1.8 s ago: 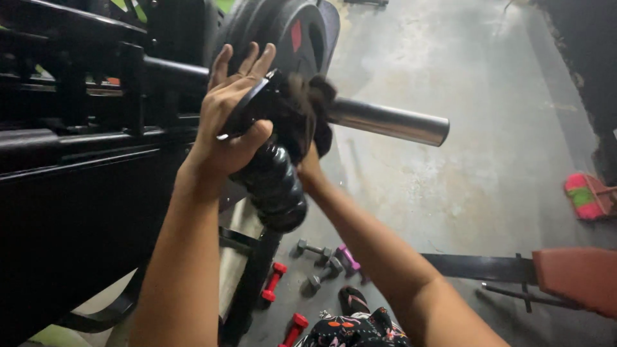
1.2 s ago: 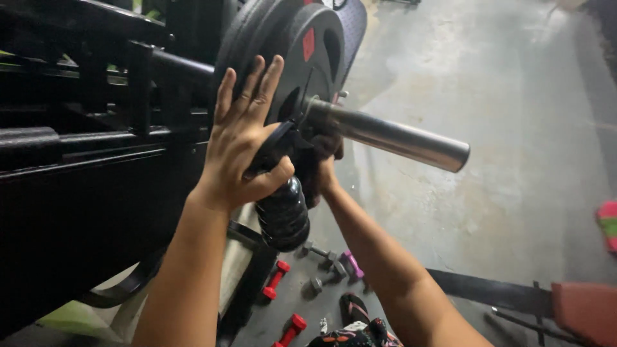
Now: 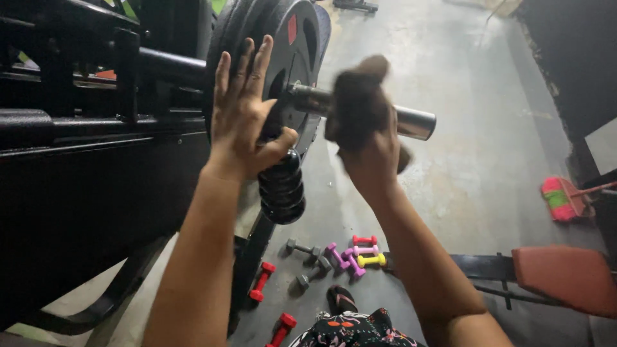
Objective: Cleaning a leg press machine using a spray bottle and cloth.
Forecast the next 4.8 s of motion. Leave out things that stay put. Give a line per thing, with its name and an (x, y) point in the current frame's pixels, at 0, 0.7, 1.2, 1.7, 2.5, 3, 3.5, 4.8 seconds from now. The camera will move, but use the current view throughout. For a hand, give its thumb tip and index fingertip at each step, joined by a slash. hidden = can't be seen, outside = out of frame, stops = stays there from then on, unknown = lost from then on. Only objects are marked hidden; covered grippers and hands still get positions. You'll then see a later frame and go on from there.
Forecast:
black spray bottle: (280, 169) (293, 170) (305, 171) (256, 288) outside outside outside outside
dark brown cloth: (359, 108) (337, 138) (427, 121) (302, 252) (164, 245) outside (191, 196) outside
left hand: (291, 127)/(277, 109) (299, 132)/(285, 115) (313, 134)/(299, 114) (251, 263)/(240, 237) outside/(86, 344) outside (80, 332)/(31, 330) (125, 328)/(66, 325)
right hand: (337, 127)/(345, 103) (312, 121)/(300, 93) (381, 129)/(392, 115) (312, 229)/(305, 220) (151, 270)/(145, 240) outside (179, 223)/(173, 186) outside

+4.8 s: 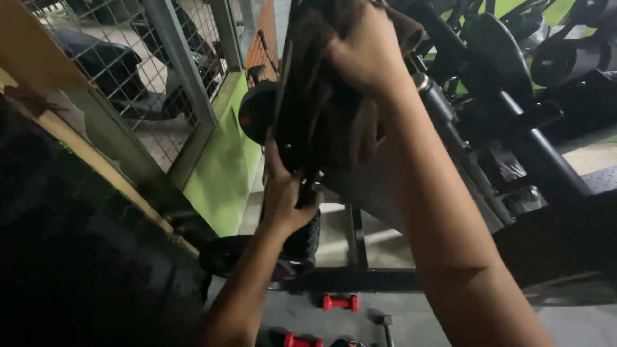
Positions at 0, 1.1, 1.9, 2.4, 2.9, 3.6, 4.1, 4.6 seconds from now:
black spray bottle: (305, 220) (232, 222) (310, 206) (329, 210) (330, 212) (319, 217) (336, 190) (393, 173)
dark brown cloth: (337, 87) (276, 159) (387, 185) (394, 176) (421, 144) (379, 118) (409, 144) (469, 152)
left hand: (320, 197)/(317, 165) (245, 217)/(250, 191) (320, 202)/(323, 182) (335, 209)/(333, 181) (337, 216)/(344, 183) (333, 218)/(340, 179) (353, 180)/(360, 152) (420, 157)/(445, 114)
right hand: (318, 38)/(331, 14) (259, 146)/(275, 126) (369, 183)/(389, 172) (377, 164)/(406, 151) (429, 112)/(437, 102) (385, 95)/(410, 65) (388, 139)/(415, 118) (433, 146)/(474, 131)

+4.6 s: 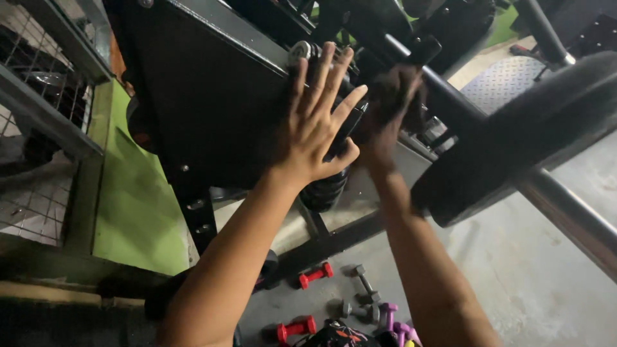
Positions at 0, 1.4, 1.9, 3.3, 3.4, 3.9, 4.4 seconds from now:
black spray bottle: (333, 169) (331, 171) (279, 290) (236, 320) (235, 318) (243, 337) (245, 336)
dark brown cloth: (393, 106) (377, 151) (350, 186) (258, 288) (253, 288) (258, 296) (264, 293)
left hand: (353, 139)/(359, 81) (350, 148)/(342, 122) (291, 271)/(290, 238) (249, 320)/(235, 298) (249, 319)/(233, 296) (254, 322)/(237, 307) (255, 328)/(241, 310)
right hand: (357, 112)/(390, 82) (345, 157)/(365, 141) (330, 188)/(328, 171) (263, 301)/(249, 272) (262, 311)/(244, 279) (263, 299)/(247, 273) (265, 265)/(250, 278)

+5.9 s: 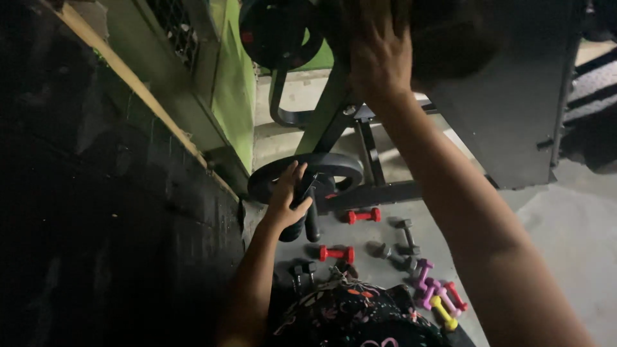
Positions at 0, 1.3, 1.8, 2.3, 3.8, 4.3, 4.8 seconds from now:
black spray bottle: (300, 207) (262, 259) (284, 215) (304, 204) (306, 204) (305, 202) (296, 209)
dark brown cloth: (434, 39) (264, 187) (333, 164) (343, 164) (357, 176) (338, 171) (332, 184)
left hand: (310, 200)/(302, 165) (270, 253)/(266, 232) (292, 209)/(284, 174) (313, 199)/(301, 159) (319, 202)/(314, 165) (318, 202)/(313, 168) (308, 209)/(304, 175)
right hand: (358, 48)/(356, 3) (276, 184)/(284, 170) (324, 179)/(315, 162) (339, 176)/(341, 155) (353, 176)/(346, 173) (329, 184)/(336, 162) (340, 173)/(339, 168)

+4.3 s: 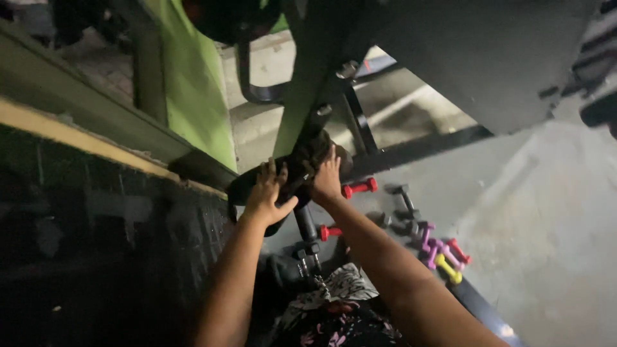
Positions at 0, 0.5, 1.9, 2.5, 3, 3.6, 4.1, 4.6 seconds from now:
black spray bottle: (282, 200) (274, 209) (306, 156) (324, 136) (336, 128) (339, 138) (331, 180) (349, 219)
dark brown cloth: (316, 157) (316, 166) (452, 54) (384, 89) outside (390, 111) (358, 177) (378, 224)
left hand: (296, 198)/(285, 161) (287, 206)/(276, 170) (315, 143)/(296, 93) (337, 127)/(311, 67) (344, 124)/(319, 68) (346, 119)/(312, 65) (341, 177)/(333, 146) (357, 223)/(359, 192)
right hand: (308, 173)/(312, 148) (323, 153)/(322, 148) (436, 65)/(442, 38) (362, 108)/(373, 78) (387, 24)/outside (371, 121)/(379, 109) (367, 165)/(355, 157) (401, 207)/(387, 191)

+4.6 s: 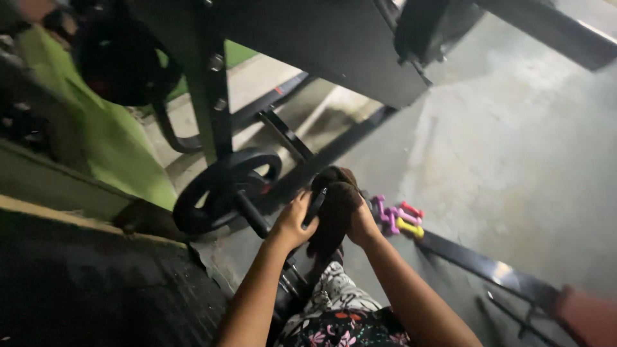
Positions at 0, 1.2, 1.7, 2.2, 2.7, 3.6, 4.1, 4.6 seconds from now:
black spray bottle: (310, 214) (380, 199) (400, 195) (406, 177) (428, 163) (552, 134) (595, 106) (606, 91)
dark brown cloth: (333, 207) (433, 182) (449, 187) (457, 171) (475, 166) (594, 162) outside outside
left hand: (318, 215)/(311, 188) (394, 199)/(398, 177) (418, 196)/(425, 176) (425, 182)/(441, 166) (454, 158)/(459, 148) (577, 133)/(577, 116) outside outside
right hand: (344, 184)/(331, 177) (444, 163)/(426, 164) (460, 168)/(446, 169) (460, 162)/(460, 158) (465, 177)/(480, 157) outside outside outside

